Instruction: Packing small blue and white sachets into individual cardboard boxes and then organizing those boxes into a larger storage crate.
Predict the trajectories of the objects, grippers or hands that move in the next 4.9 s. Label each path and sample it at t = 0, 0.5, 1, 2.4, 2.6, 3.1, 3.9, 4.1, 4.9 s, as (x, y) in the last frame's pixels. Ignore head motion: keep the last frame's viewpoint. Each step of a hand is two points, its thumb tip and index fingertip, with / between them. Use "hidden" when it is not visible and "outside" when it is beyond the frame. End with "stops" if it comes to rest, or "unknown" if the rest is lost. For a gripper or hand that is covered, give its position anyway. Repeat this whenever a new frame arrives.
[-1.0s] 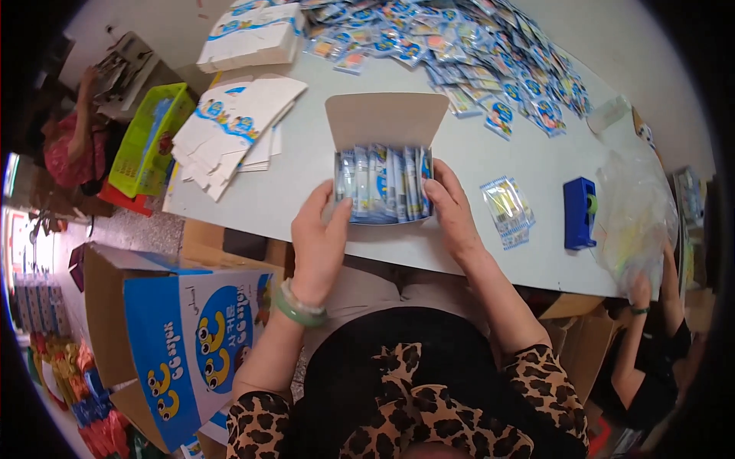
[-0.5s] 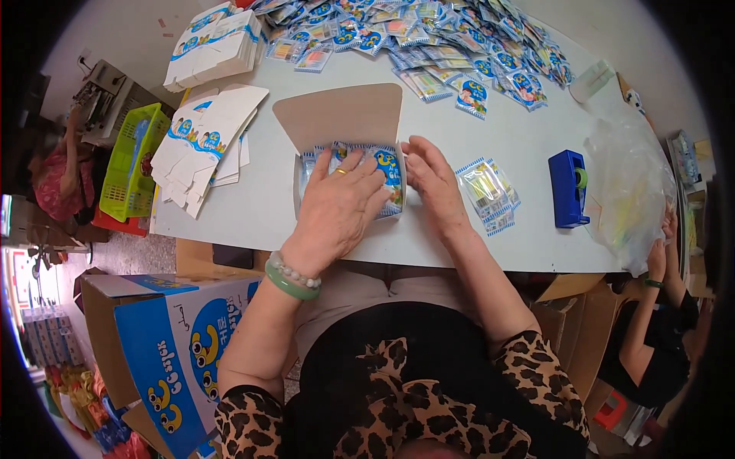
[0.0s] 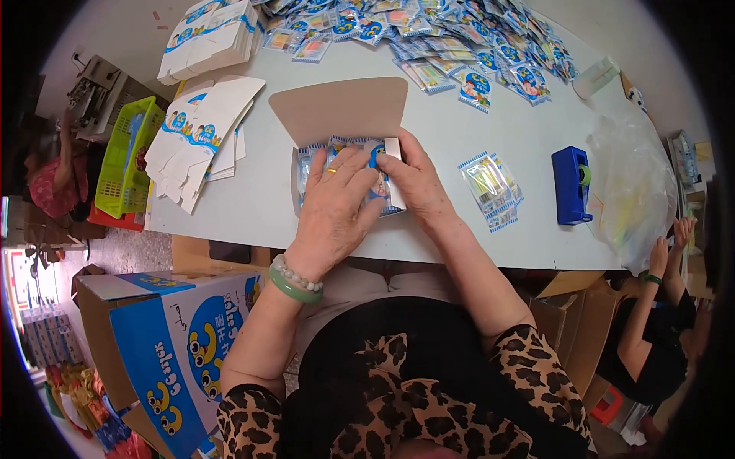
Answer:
small white and blue cardboard box of sachets: (348, 170) (347, 172) (354, 171) (375, 172) (371, 169) (369, 165) (350, 167) (343, 169) (350, 176)
left hand: (374, 201)/(375, 172) (373, 191)/(374, 151) (300, 158)/(310, 144) (353, 206)/(342, 166) (350, 200)/(346, 167) (355, 196)/(356, 163) (348, 207)/(345, 186) (337, 213)/(333, 177) (332, 213)/(336, 185)
right hand: (381, 158)/(376, 126) (374, 156)/(374, 129) (377, 159)/(377, 139) (420, 161)/(400, 147) (430, 195)/(406, 177) (402, 187)/(383, 164) (377, 202)/(360, 171) (369, 201)/(355, 175) (371, 208)/(357, 188)

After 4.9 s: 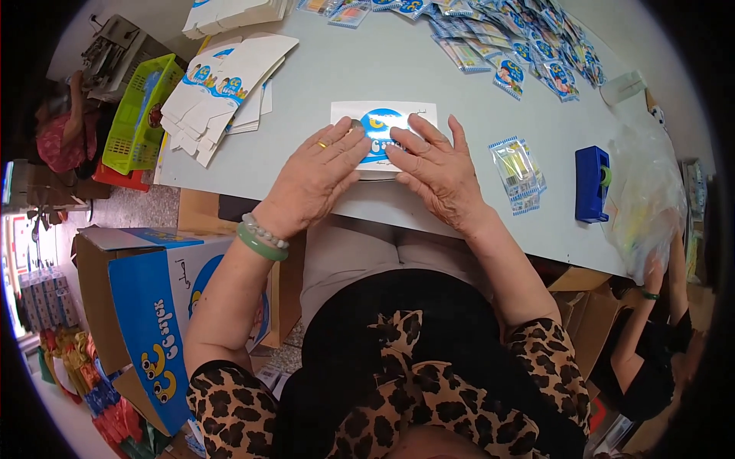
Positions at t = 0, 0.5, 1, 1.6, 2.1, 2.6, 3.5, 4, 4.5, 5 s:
small white and blue cardboard box of sachets: (384, 139) (384, 139) (384, 140) (385, 128) (377, 125) (377, 125) (376, 126) (374, 116) stops
piece of clear tape: hidden hidden hidden hidden (595, 202) (592, 215) (585, 222) (458, 183) (400, 142) (396, 150)
left hand: (361, 175)/(369, 146) (351, 174)/(363, 149) (344, 178)/(365, 160) (382, 165)/(379, 109) (383, 157)/(374, 109) (383, 157)/(373, 109) (360, 161)/(363, 111) (388, 152)/(368, 112) (388, 157)/(379, 119) (392, 160)/(392, 130)
right hand: (401, 175)/(389, 153) (405, 175)/(391, 151) (410, 180)/(399, 159) (518, 173)/(522, 151) (596, 203)/(592, 207) (598, 217)/(598, 207) (587, 220)/(585, 221) (463, 174)/(462, 183) (403, 140)/(406, 153) (401, 149)/(404, 158)

